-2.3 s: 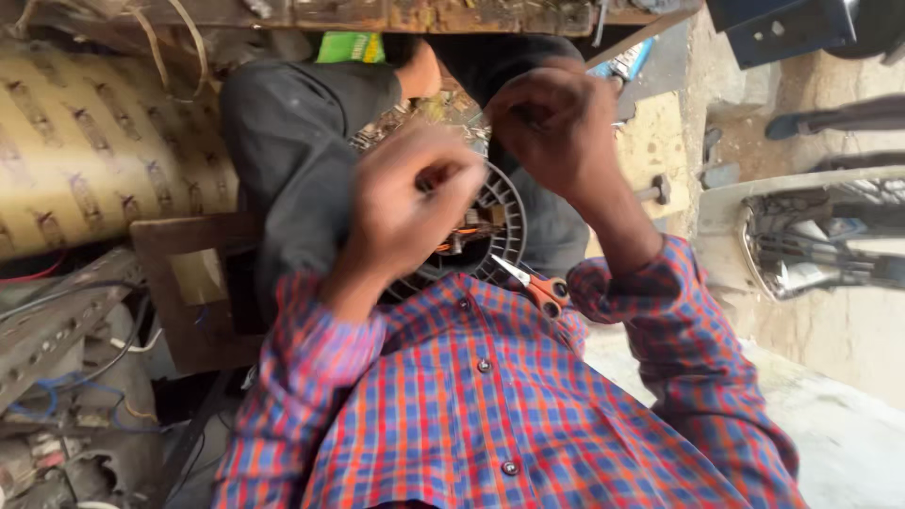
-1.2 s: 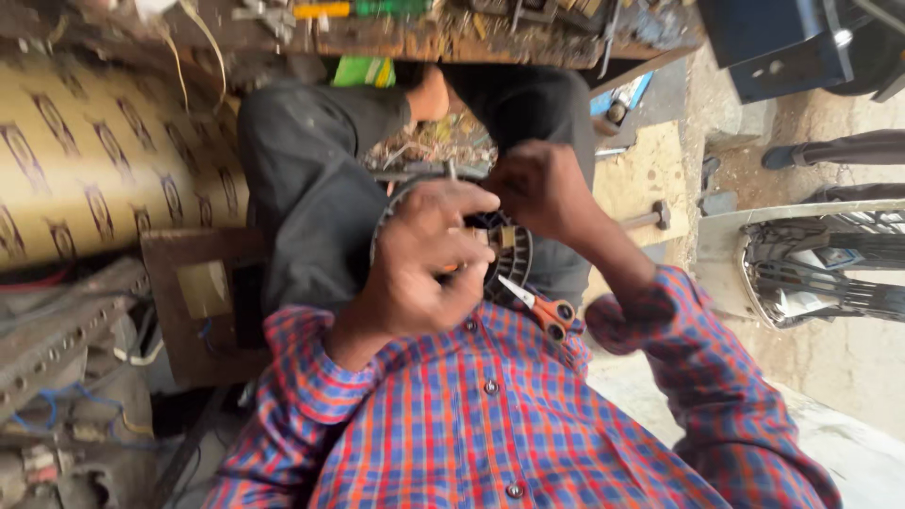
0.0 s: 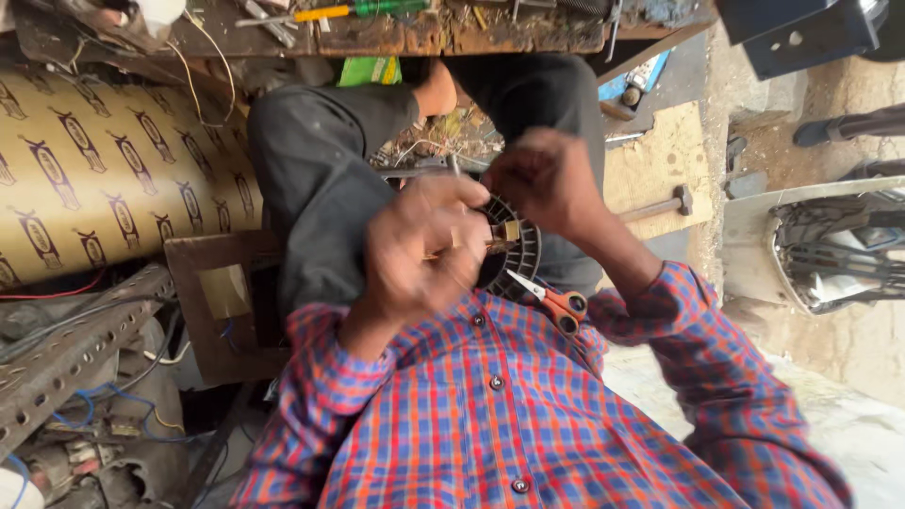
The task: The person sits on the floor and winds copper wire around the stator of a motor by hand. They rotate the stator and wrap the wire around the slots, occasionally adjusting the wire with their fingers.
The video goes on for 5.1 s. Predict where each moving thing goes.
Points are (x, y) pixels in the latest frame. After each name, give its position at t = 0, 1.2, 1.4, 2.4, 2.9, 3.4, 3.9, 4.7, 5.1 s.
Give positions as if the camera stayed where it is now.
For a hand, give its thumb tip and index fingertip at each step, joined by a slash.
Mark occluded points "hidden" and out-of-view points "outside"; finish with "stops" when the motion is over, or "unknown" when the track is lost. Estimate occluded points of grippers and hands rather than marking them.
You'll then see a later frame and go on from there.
motor stator with shaft: (474, 240) (466, 248) (466, 249) (460, 228) (454, 222) (462, 233) (461, 244) (458, 247) (455, 248)
thin copper wire: (481, 181) (482, 182) (505, 201) hidden hidden hidden (472, 277) (525, 223) (460, 277)
left hand: (467, 230)/(467, 215) (465, 275)/(463, 262) (458, 268)/(453, 243) (444, 233)/(446, 221) (443, 232)/(443, 219) (446, 236)/(449, 226) (474, 217)/(470, 203) (473, 261)/(475, 254) (481, 220)/(479, 208)
right hand: (508, 174)/(513, 168) (497, 170)/(505, 165) (519, 189)/(534, 173) (477, 235)/(483, 220) (478, 223)/(471, 208) (487, 221)/(481, 205) (497, 292)/(486, 280) (523, 251)/(527, 255) (486, 263)/(494, 260)

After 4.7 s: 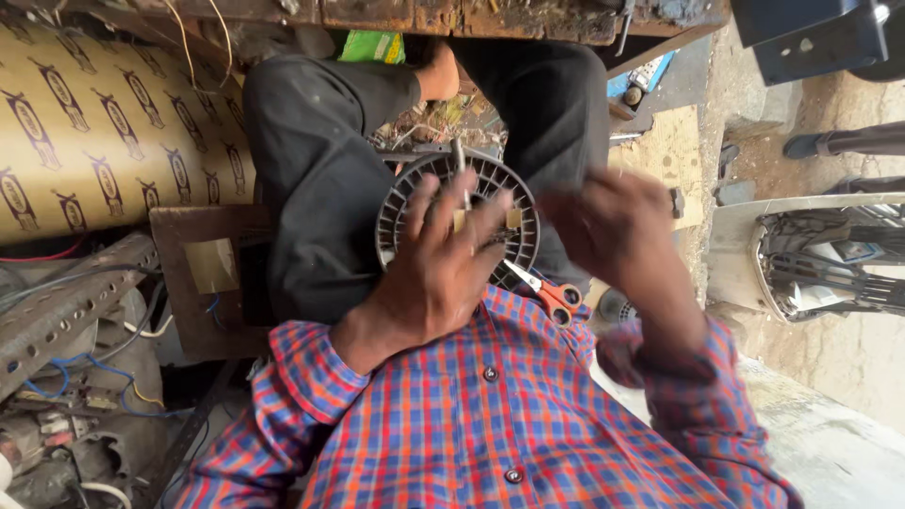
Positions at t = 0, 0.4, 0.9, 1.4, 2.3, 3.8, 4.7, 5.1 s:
thin copper wire: (534, 206) (464, 259) hidden hidden (503, 267) (491, 134) (531, 187) (471, 256)
left hand: (481, 241)/(484, 234) (491, 201)/(489, 189) (509, 171)/(484, 151) (473, 167)/(469, 168) (475, 190)/(486, 185) (504, 171)/(480, 148) (478, 239)/(481, 223) (485, 193)/(487, 182)
right hand: (531, 236)/(535, 239) (492, 246)/(501, 243) (523, 164)/(516, 156) (532, 131)/(528, 129) (527, 272)/(507, 265) (510, 136)/(516, 134) (535, 206)/(540, 202) (494, 246)/(510, 243)

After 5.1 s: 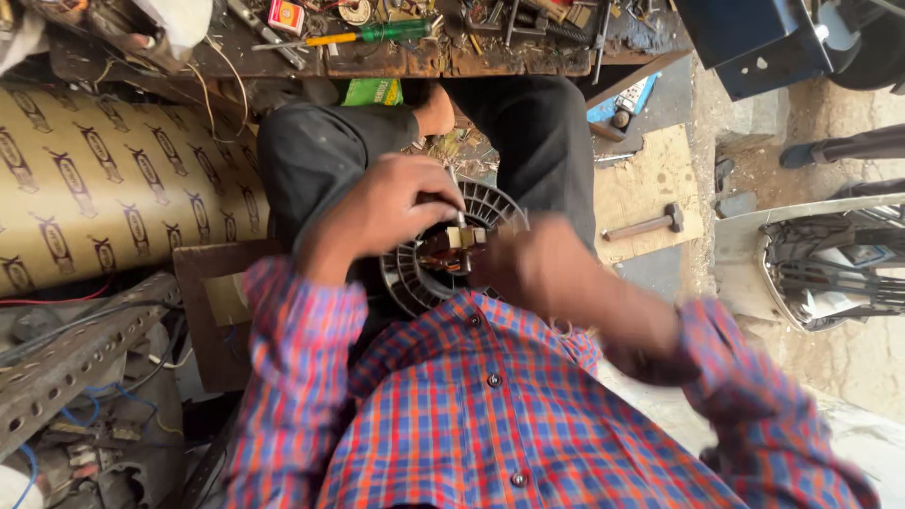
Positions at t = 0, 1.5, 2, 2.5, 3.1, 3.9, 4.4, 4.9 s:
thin copper wire: (468, 276) (489, 195) (524, 230) (475, 287) (476, 288) (485, 201) (521, 221) (476, 291)
left hand: (477, 216)/(477, 206) (467, 264)/(468, 263) (471, 263)/(469, 252) (464, 182)/(469, 178) (470, 181)/(475, 175) (468, 268)/(465, 265) (474, 259)/(479, 249) (468, 182)/(473, 172)
right hand: (489, 265)/(504, 261) (507, 194)/(510, 185) (522, 249)/(513, 234) (508, 316)/(492, 294) (510, 293)/(499, 289) (507, 206)/(506, 197) (525, 239)/(520, 230) (504, 303)/(492, 290)

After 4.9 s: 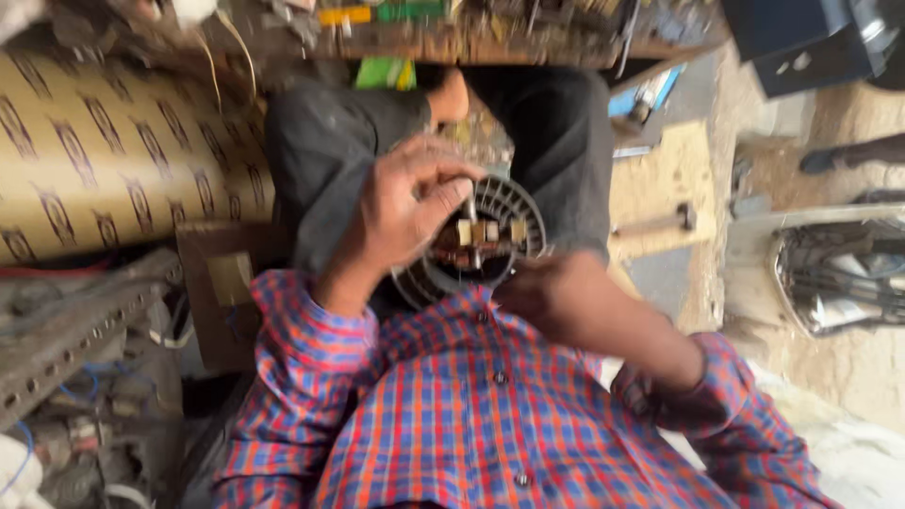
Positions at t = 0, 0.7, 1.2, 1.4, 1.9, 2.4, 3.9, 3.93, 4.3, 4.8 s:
thin copper wire: (485, 287) (530, 235) (478, 284) (521, 192) (498, 232) (475, 274) (503, 140) (497, 162) (521, 208) (492, 285)
left hand: (483, 174)/(489, 164) (482, 253)/(484, 244) (482, 188)/(487, 178) (475, 256)/(477, 246) (483, 238)/(487, 231) (496, 217)/(494, 204) (513, 176)/(483, 162) (507, 184)/(487, 174) (485, 261)/(484, 254) (489, 195)/(496, 186)
right hand: (513, 301)/(502, 287) (522, 252)/(522, 243) (494, 311)/(501, 306) (528, 205)/(530, 198) (518, 291)/(500, 278) (494, 274)/(496, 270) (520, 165)/(519, 157) (515, 187)/(518, 181) (528, 213)/(537, 204) (515, 301)/(505, 288)

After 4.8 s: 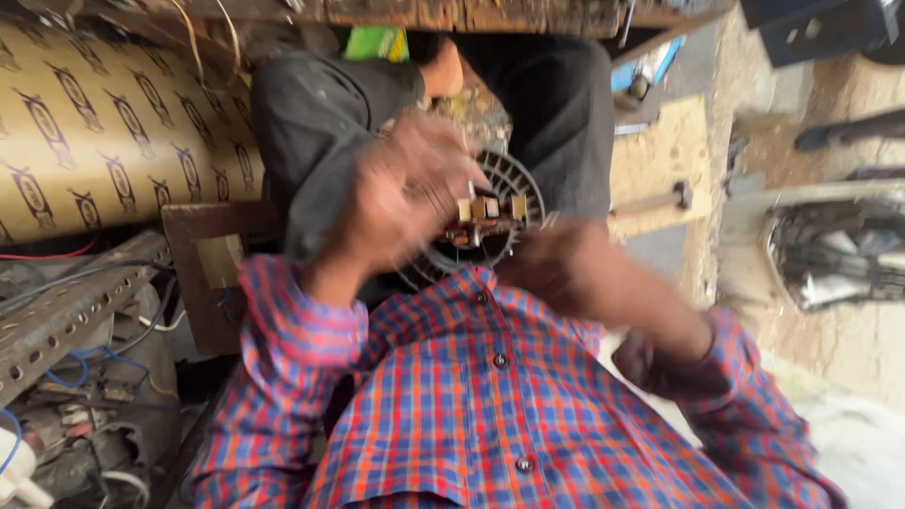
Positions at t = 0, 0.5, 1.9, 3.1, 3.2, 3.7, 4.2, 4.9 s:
motor stator with shaft: (475, 221) (479, 218) (453, 221) (469, 220) (462, 221) (475, 222) (489, 215) (483, 222)
thin copper wire: (489, 264) (531, 170) (466, 212) (489, 139) (469, 244) (490, 130) (491, 157) (497, 121)
left hand: (486, 170)/(494, 161) (511, 161)/(497, 150) (488, 175)/(489, 164) (515, 163)/(490, 151) (498, 188)/(496, 176) (497, 158)/(482, 136) (465, 201)/(463, 187) (487, 162)/(481, 156)
right hand: (513, 280)/(503, 267) (561, 165)/(568, 158) (489, 208)/(503, 205) (511, 153)/(514, 153) (483, 254)/(496, 249) (511, 146)/(511, 143) (516, 147)/(515, 142) (520, 123)/(522, 116)

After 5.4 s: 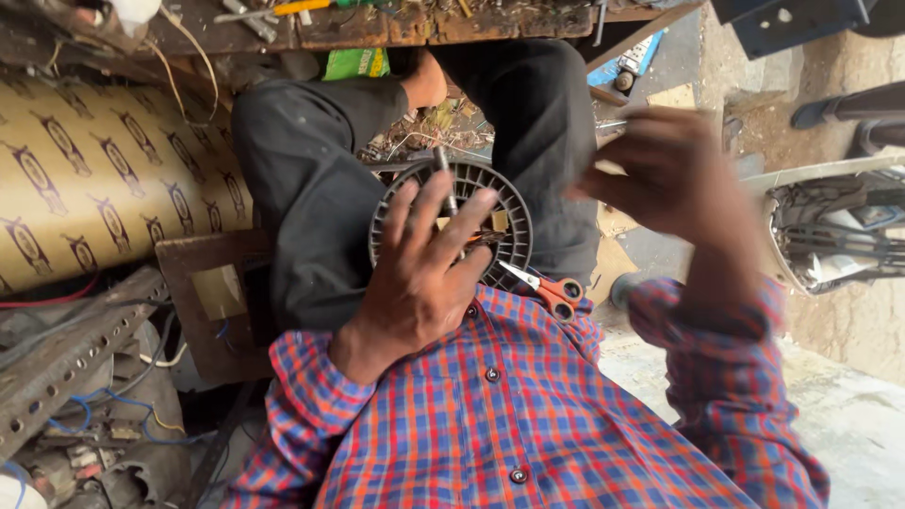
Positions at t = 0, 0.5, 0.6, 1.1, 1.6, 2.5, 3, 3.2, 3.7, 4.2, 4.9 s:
motor stator with shaft: (464, 238) (459, 232) (458, 234) (452, 235) (412, 220) (440, 215) (442, 222) (438, 223) (438, 225) (426, 229) (426, 229)
thin copper wire: (559, 198) (472, 158) (467, 266) (472, 225) (477, 183) (553, 166) stops
left hand: (477, 264)/(477, 252) (484, 177)/(464, 152) (470, 203)/(471, 189) (482, 164)/(469, 142) (431, 250)/(436, 239) (528, 100)/(537, 63) (563, 84)/(599, 14) (553, 85)/(575, 15) (544, 89)/(575, 14) (553, 90)/(586, 17) (376, 146)/(379, 133)
right hand: (576, 193)/(596, 177) (484, 170)/(483, 161) (481, 271)/(492, 270) (493, 145)/(493, 131) (489, 224)/(484, 213) (550, 208)/(581, 169) stops

